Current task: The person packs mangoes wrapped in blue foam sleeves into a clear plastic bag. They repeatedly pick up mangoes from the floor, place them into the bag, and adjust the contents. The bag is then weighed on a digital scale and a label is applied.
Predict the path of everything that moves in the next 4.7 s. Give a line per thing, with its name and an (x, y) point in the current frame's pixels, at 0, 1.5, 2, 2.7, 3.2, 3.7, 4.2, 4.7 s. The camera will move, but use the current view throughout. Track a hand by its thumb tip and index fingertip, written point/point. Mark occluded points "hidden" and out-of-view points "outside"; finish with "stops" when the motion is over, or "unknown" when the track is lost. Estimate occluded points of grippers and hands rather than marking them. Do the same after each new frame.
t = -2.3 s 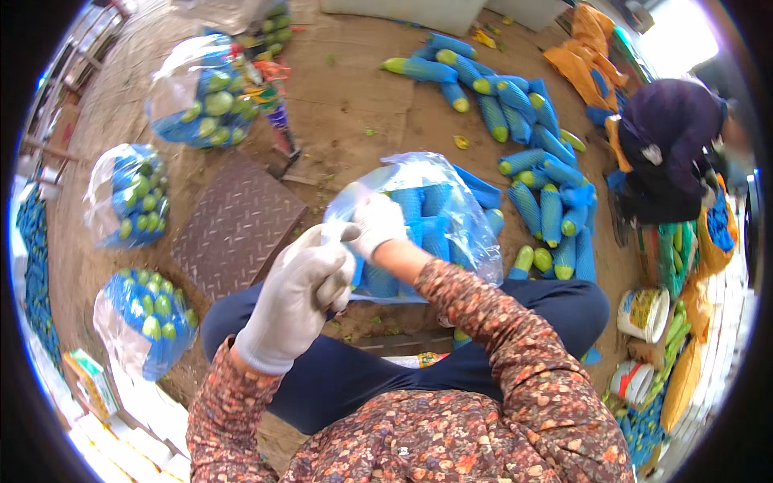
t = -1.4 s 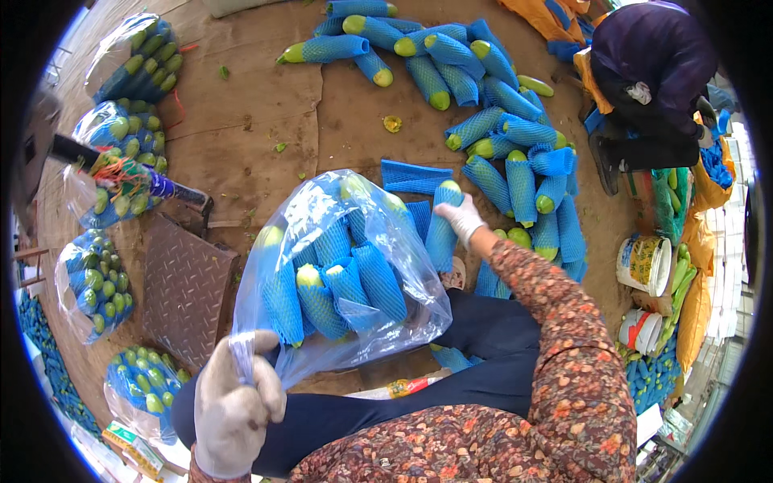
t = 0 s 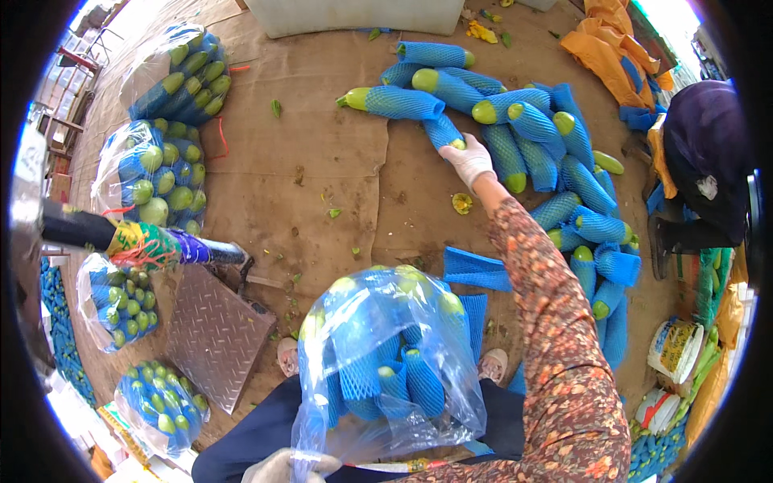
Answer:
clear plastic bag: (386, 360) (395, 358) outside (413, 454) (430, 472) (457, 449) (393, 347) (411, 352)
green fruit in blue foam sleeve: (443, 132) (402, 347) hidden hidden hidden hidden hidden hidden
green fruit in blue foam sleeve: (505, 157) (501, 153) (376, 423) outside (434, 316) hidden hidden hidden
green fruit in blue foam sleeve: (580, 286) (580, 286) (580, 286) (580, 286) (580, 286) (580, 286) (572, 282) (563, 277)
left hand: outside/(327, 457) outside/(332, 464) outside outside (474, 348)/(435, 307) (472, 320)/(430, 287) (451, 341)/(426, 296) (405, 337)/(394, 323)
right hand: (446, 149)/(458, 139) (488, 176)/(520, 167) (465, 426)/(435, 397) (482, 402)/(472, 398) (550, 425)/(531, 387) outside/(432, 461) (564, 280)/(579, 258) (550, 294)/(576, 255)

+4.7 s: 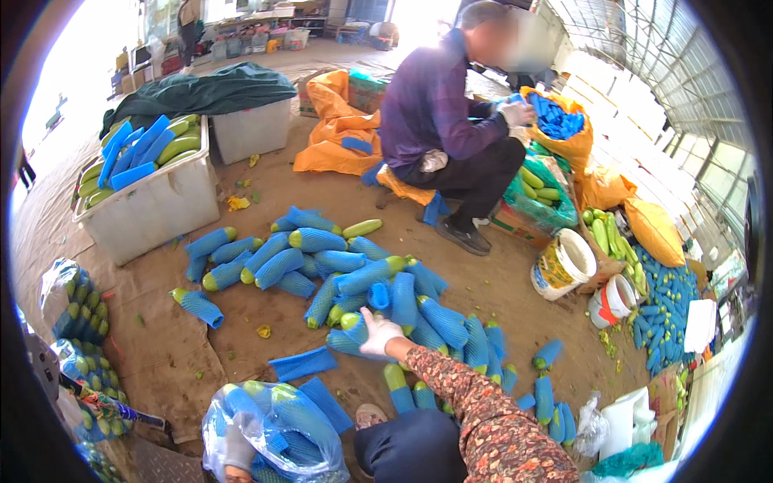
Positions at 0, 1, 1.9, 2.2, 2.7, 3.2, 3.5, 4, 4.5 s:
clear plastic bag: (275, 432) (265, 470) (301, 415) (298, 408) (269, 431) (260, 473) (251, 475) (239, 457) outside
green fruit in blue foam sleeve: (362, 328) (282, 440) hidden hidden hidden hidden hidden hidden hidden
left hand: (264, 424)/(257, 421) (274, 412)/(259, 397) (287, 416)/(275, 406) (291, 393)/(284, 385) (314, 428)/(309, 417) outside/(204, 471) outside/(227, 477) outside/(222, 461) outside/(206, 481)
right hand: (363, 346)/(366, 308) (278, 413)/(272, 384) (274, 469)/(259, 445) (281, 471)/(267, 448) (284, 466)/(269, 446) (290, 421)/(277, 406) (305, 323)/(303, 309) (348, 355)/(361, 337) (323, 267)/(255, 294)

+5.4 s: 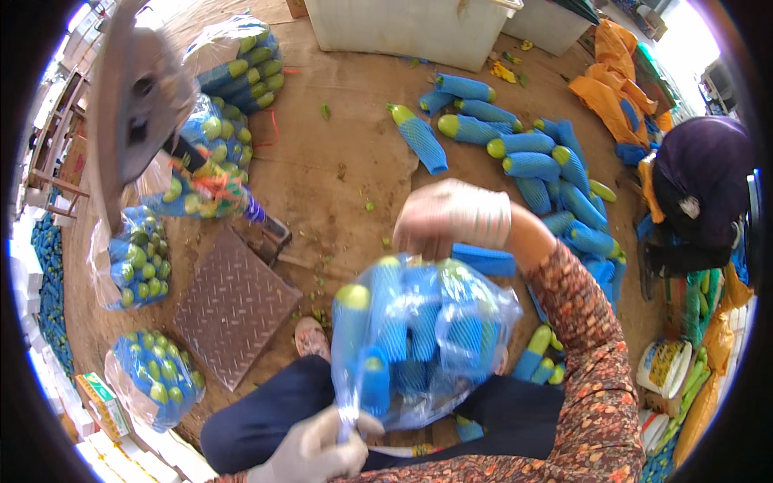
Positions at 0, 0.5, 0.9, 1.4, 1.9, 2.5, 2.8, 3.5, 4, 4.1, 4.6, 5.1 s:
clear plastic bag: (420, 338) (422, 310) (412, 394) (402, 438) (458, 367) (458, 377) (415, 433) (450, 411) (467, 349) (471, 353) (515, 474) (456, 413)
long-stemmed green fruit in blue foam sleeve: (418, 138) (426, 139) (456, 257) (394, 363) (405, 372) stops
green fruit in blue foam sleeve: (541, 291) (541, 291) (541, 291) (541, 291) (541, 291) (597, 273) (460, 353) (442, 377) (466, 373) (466, 373) hidden hidden
green fruit in blue foam sleeve: hidden hidden hidden hidden hidden hidden hidden (615, 358) (595, 321) (593, 325) (532, 370) (415, 402)
left hand: (362, 445)/(369, 425) (379, 423)/(386, 410) (335, 431)/(356, 411) (335, 432)/(358, 408) (330, 432)/(351, 408) (351, 419)/(374, 403) (330, 426)/(359, 407) (306, 425)/(340, 406) (346, 408)/(362, 382) (358, 407)/(366, 381) (519, 451)/(576, 404) (442, 397)/(447, 378)
right hand: (414, 228)/(413, 241) (422, 150)/(426, 157) (471, 223)/(434, 199) (378, 373)/(415, 348) (562, 262)/(562, 260) (603, 270)/(582, 251) (440, 372)/(469, 310) (458, 376)/(474, 346) (591, 332)/(610, 325) (593, 329)/(606, 327) (580, 365)/(607, 354) (561, 329)/(548, 304)

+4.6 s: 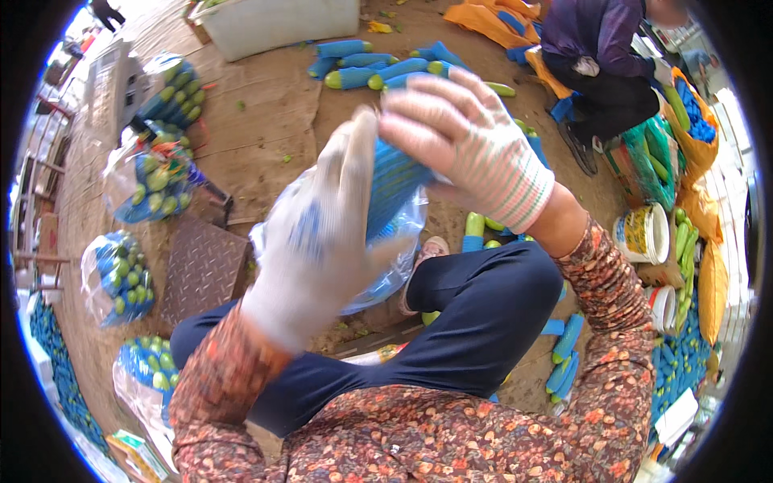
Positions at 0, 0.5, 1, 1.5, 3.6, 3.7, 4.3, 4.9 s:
clear plastic bag: (380, 248) (348, 245) (354, 216) (381, 226) (350, 224) (349, 223) (350, 206) (344, 201)
green fruit in blue foam sleeve: (389, 181) (333, 269) (381, 238) hidden hidden hidden hidden hidden
left hand: (379, 229)/(352, 129) (326, 227)/(345, 231) (401, 207)/(369, 183) (365, 228)/(362, 199) (232, 253)/(258, 243) (233, 253)/(258, 245) (279, 219)/(295, 223) (276, 224)/(294, 233)
right hand: (444, 171)/(416, 122) (423, 158)/(416, 153) (417, 204)/(402, 184) (431, 243)/(422, 211) (443, 124)/(441, 116) (463, 99)/(461, 94) (389, 87)/(395, 70) (391, 92)/(396, 72)

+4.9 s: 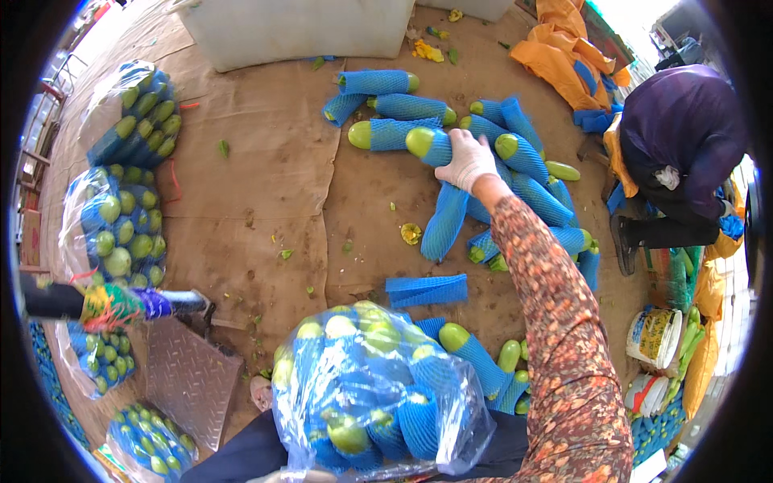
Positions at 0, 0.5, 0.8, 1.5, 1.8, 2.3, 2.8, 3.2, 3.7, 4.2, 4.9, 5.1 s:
clear plastic bag: (377, 389) outside outside (318, 437) (340, 440) outside outside outside (355, 480) (367, 415) outside outside
green fruit in blue foam sleeve: (444, 149) outside (320, 410) hidden hidden hidden hidden hidden hidden hidden hidden hidden
green fruit in blue foam sleeve: (444, 220) (444, 220) (444, 220) (377, 250) (408, 213) outside outside outside (323, 386) (315, 399) stops
green fruit in blue foam sleeve: hidden hidden (440, 212) (440, 212) (440, 212) (440, 212) (440, 212) (440, 212) (440, 212) (435, 215) (408, 443) (361, 377)
left hand: outside/(324, 472) outside outside outside outside outside outside/(307, 479) outside outside outside outside outside
right hand: (441, 168)/(451, 135) outside/(396, 464) (278, 403)/(299, 351) (402, 273)/(396, 237) (407, 243)/(420, 216) outside/(382, 456) outside/(324, 472) outside/(395, 440) (302, 377)/(328, 332) (426, 224)/(452, 205) (391, 421)/(397, 360) (324, 341)/(354, 309)

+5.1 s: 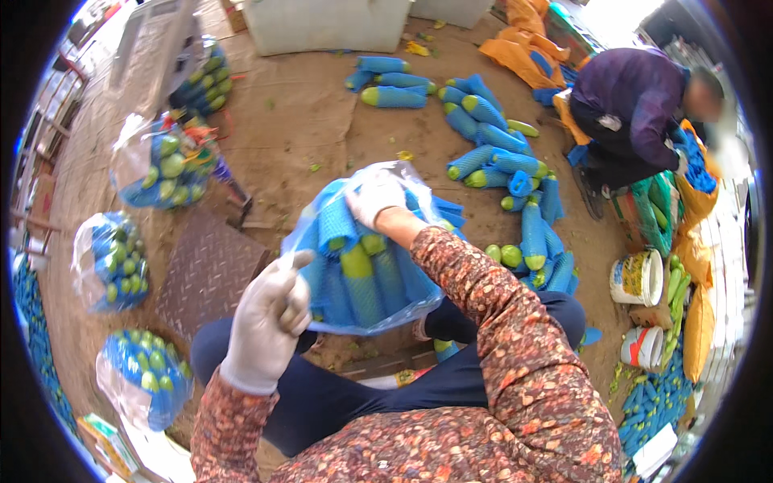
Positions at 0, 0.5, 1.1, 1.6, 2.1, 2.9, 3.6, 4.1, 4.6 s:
clear plastic bag: (366, 251) (386, 229) (376, 239) (368, 263) (377, 230) (370, 235) (368, 265) (391, 238) (391, 245)
green fruit in blue foam sleeve: (471, 161) (474, 165) (517, 114) (344, 268) (341, 282) (341, 282) hidden hidden hidden
green fruit in blue foam sleeve: (394, 97) (394, 97) (394, 97) (394, 97) (394, 95) (450, 74) (362, 287) (376, 283) (376, 283)
green fruit in blue foam sleeve: hidden hidden hidden hidden hidden hidden (483, 241) (483, 241) (495, 209)
left hand: (283, 267)/(310, 257) (323, 254)/(330, 259) (287, 266)/(316, 257) (290, 286)/(315, 274) (335, 286)/(343, 276) (303, 301)/(314, 289) (292, 277)/(316, 264) (307, 268)/(323, 256) (319, 268)/(326, 260)
right hand: (346, 193)/(367, 180) (454, 176)/(450, 161) (608, 108)/(540, 74) (320, 299)/(354, 279) (381, 106)/(391, 101) (486, 74)/(475, 62) (346, 294)/(384, 245) (481, 206)/(500, 198) (489, 204)/(490, 192)

